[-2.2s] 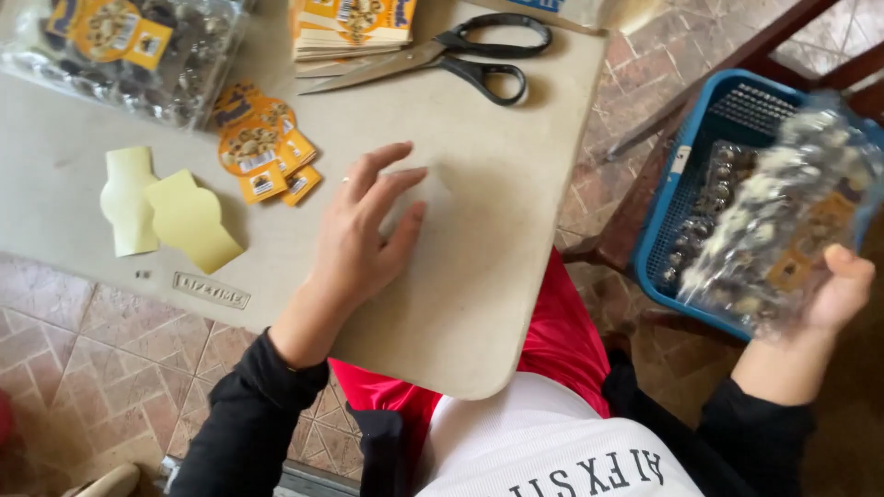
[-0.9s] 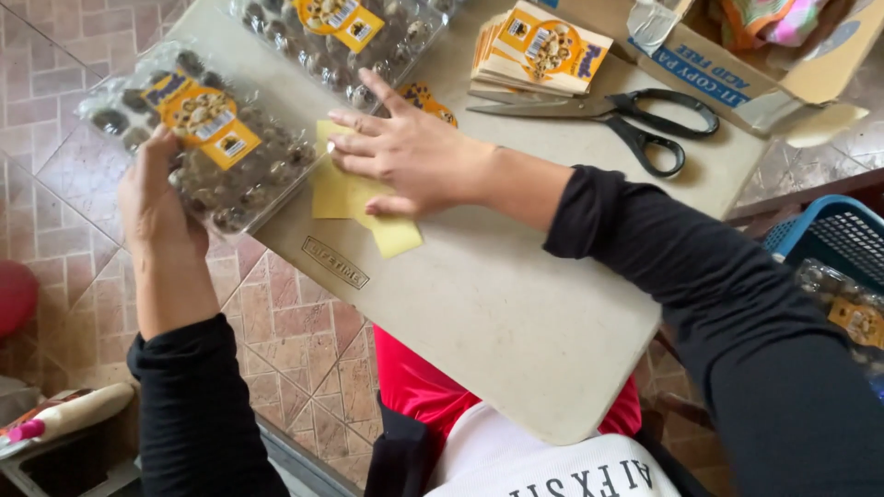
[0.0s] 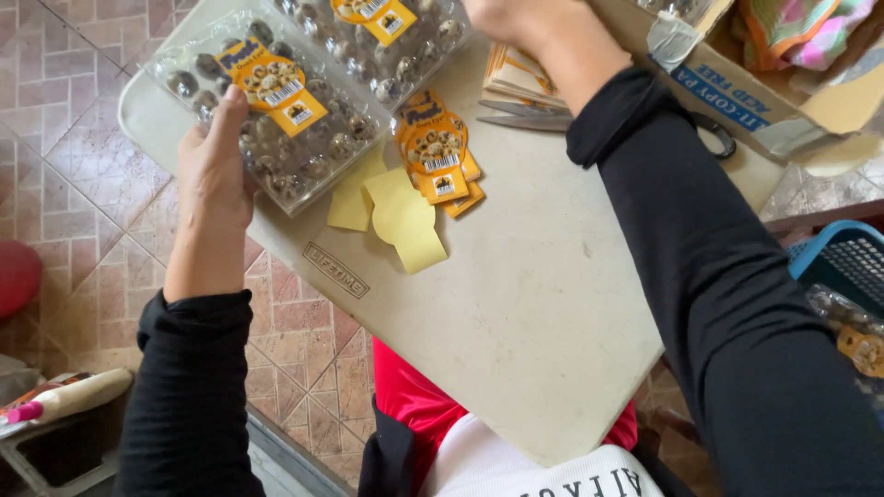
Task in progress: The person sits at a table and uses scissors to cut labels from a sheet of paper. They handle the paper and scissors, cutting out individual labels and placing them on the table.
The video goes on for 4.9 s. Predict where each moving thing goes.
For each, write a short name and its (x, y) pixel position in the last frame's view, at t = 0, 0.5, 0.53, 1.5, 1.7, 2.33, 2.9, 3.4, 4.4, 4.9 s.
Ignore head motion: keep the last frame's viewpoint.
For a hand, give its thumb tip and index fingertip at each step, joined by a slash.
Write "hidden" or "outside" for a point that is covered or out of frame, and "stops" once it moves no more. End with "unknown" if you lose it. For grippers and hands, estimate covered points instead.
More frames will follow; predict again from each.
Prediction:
clear quail egg carton with orange label: (376, 28) (369, 37) (369, 37) (394, 56) stops
left hand: (241, 95)/(252, 106) (246, 92)/(211, 115) (248, 91)/(211, 118) (326, 154)/(274, 97) (323, 152)/(273, 95) (418, 120)/(391, 44) (339, 362)/(335, 359) (449, 373)/(450, 354) (445, 310)/(443, 306) (444, 368)/(435, 374)
right hand: (419, 40)/(415, 9) (409, 34)/(380, 12) (410, 34)/(382, 12) (429, 259)/(392, 228) (431, 261)/(396, 229) (434, 228)/(404, 208) (553, 188)/(540, 186) (577, 169)/(568, 177) (562, 167)/(576, 176) (699, 151)/(692, 133)

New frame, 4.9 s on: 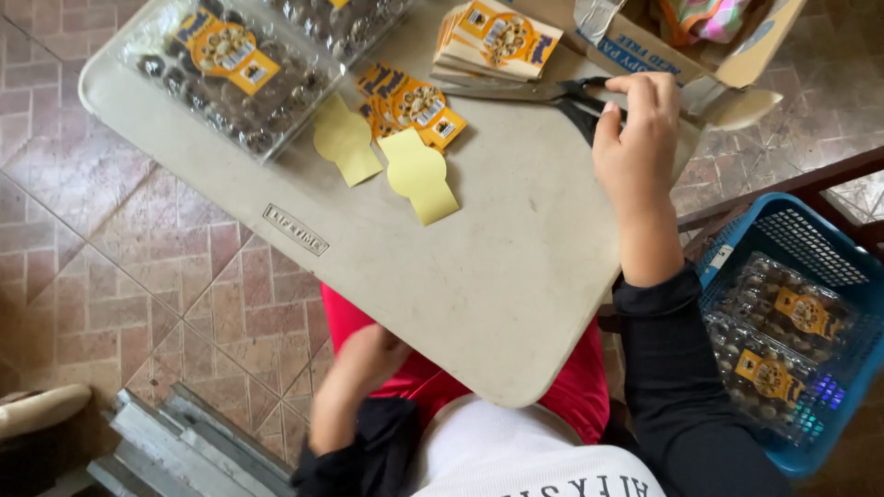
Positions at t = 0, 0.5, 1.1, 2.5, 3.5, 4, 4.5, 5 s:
black-handled scissors: (555, 91) (557, 113) (573, 156) (567, 140) stops
bunch of cut-out orange labels: (410, 108) (410, 108) (410, 108) (436, 138) (442, 141) (443, 142) (444, 145) (446, 153)
left hand: (405, 333)/(398, 342) (468, 173)/(443, 118) (474, 209)/(455, 164) (432, 121)/(405, 82) (440, 136)/(421, 84) (443, 128)/(425, 103) (464, 186)/(442, 127) (467, 191)/(436, 140)
right hand: (618, 110)/(610, 95) (599, 151)/(591, 118) (597, 208)/(607, 170) (600, 187)/(608, 146) (466, 174)/(465, 118) (466, 177)/(460, 122) (470, 176)/(467, 114) (476, 179)/(464, 120)

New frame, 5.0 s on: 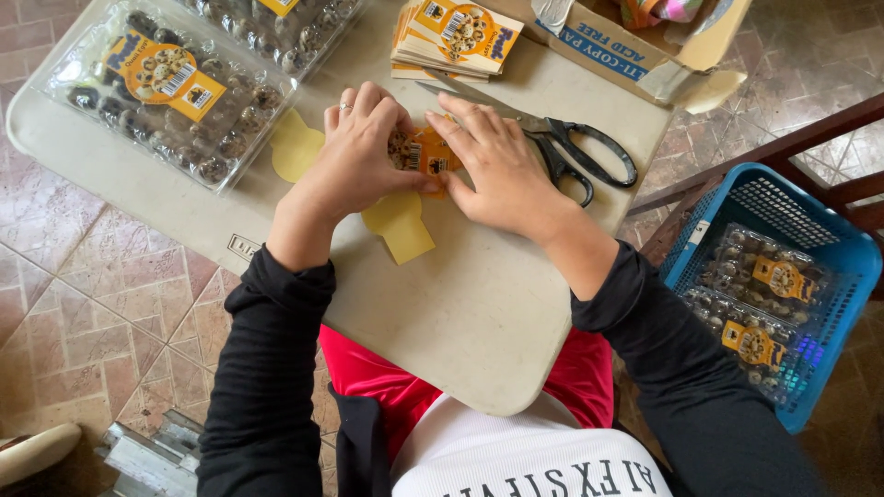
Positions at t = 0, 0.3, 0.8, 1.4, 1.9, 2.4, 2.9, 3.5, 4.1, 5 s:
bunch of cut-out orange labels: (414, 152) (418, 153) (420, 150) (430, 142) (467, 93) (459, 100) stops
left hand: (440, 189)/(403, 139) (444, 190)/(409, 140) (441, 165)/(410, 129) (409, 147)/(417, 129) (422, 186)/(392, 141) (420, 167)/(393, 135) (438, 204)/(387, 140) (431, 203)/(396, 152) stops
right hand: (448, 176)/(429, 115) (450, 174)/(430, 118) (462, 157)/(436, 119) (467, 141)/(447, 110) (510, 101)/(514, 78) (501, 106)/(502, 82) stops

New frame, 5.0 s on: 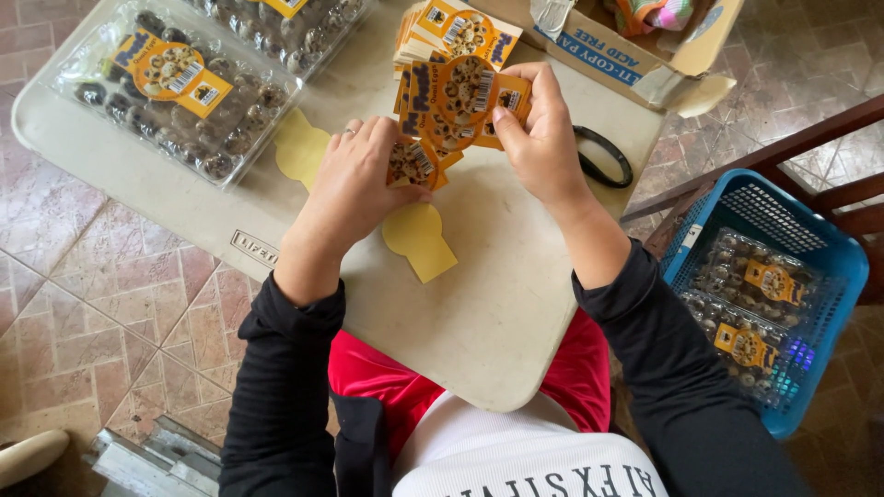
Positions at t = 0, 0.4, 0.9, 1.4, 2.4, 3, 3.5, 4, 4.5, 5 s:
bunch of cut-out orange labels: (460, 102) (457, 107) (439, 134) (434, 136) (462, 97) stops
yellow label backing paper: (300, 149) (300, 149) (300, 149) (300, 149) (324, 187) (348, 224) stops
yellow label backing paper: (416, 235) (416, 235) (416, 235) (416, 235) (416, 235) (431, 210) (314, 204) (313, 191) (311, 192) (322, 201)
left hand: (430, 201)/(397, 149) (413, 172)/(393, 153) (397, 167)/(420, 153) (393, 160)/(421, 111) (368, 230)/(352, 208) (414, 228)/(408, 213) (283, 208)/(253, 171) (288, 212)/(298, 193) (318, 217)/(303, 194) (334, 222)/(325, 180)
right hand: (497, 107)/(502, 84) (493, 106)/(500, 84) (478, 132)/(473, 112) (462, 136)/(462, 108) (495, 107)/(500, 93) stops

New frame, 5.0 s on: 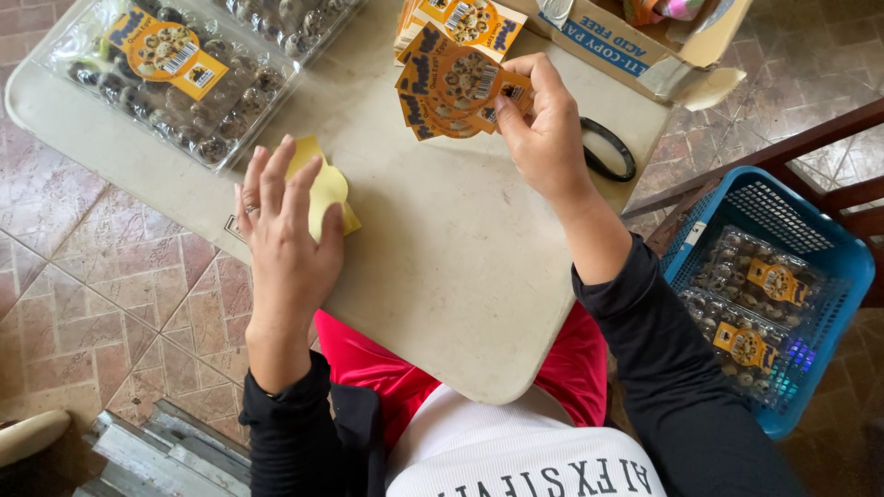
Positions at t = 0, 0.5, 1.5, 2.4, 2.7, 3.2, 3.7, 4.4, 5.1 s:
bunch of cut-out orange labels: (459, 86) (459, 86) (449, 122) (449, 137) stops
yellow label backing paper: (318, 186) (321, 184) (298, 180) stops
left hand: (331, 209)/(323, 166) (355, 209)/(338, 166) (422, 160)/(375, 76) (400, 164)/(420, 118) (396, 183)/(416, 103) (390, 167)/(411, 114) (391, 169)/(410, 109) (391, 181)/(418, 111) (397, 187)/(410, 103)
right hand: (495, 95)/(499, 82) (496, 95)/(498, 82) (490, 121)/(485, 112) (495, 144)/(459, 103) (494, 154)/(441, 104) (484, 132)/(447, 114) (492, 144)/(444, 116) (492, 149)/(454, 122) (488, 142)/(452, 117)

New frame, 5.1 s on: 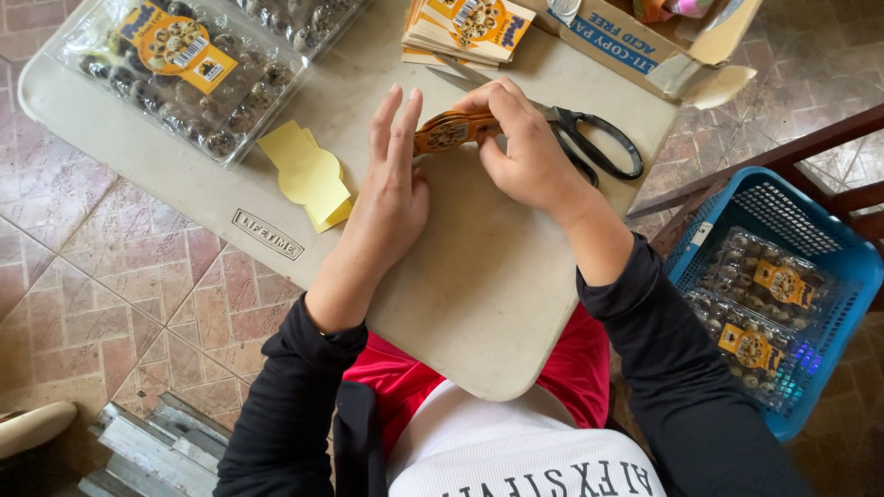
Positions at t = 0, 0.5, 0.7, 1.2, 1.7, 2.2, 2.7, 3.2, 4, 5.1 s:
bunch of cut-out orange labels: (449, 131) (448, 130) (447, 132) (447, 129) (448, 130) (448, 132) (446, 133) (447, 132) (447, 131) (429, 138)
left hand: (404, 181)/(418, 96) (402, 181)/(418, 108) (395, 177)/(418, 110) (398, 169)/(417, 102) (400, 164)/(425, 116) (395, 168)/(420, 107) (396, 171)/(420, 109) (398, 171)/(420, 110) (397, 152)/(418, 106) (385, 148)/(386, 114)
right hand: (495, 138)/(460, 111) (496, 133)/(460, 115) (496, 129)/(465, 118) (495, 131)/(456, 111) (495, 127)/(453, 122) (490, 129)/(449, 111) (494, 130)/(453, 116) (493, 130)/(453, 113) (490, 125)/(457, 115) (467, 138)/(436, 97)

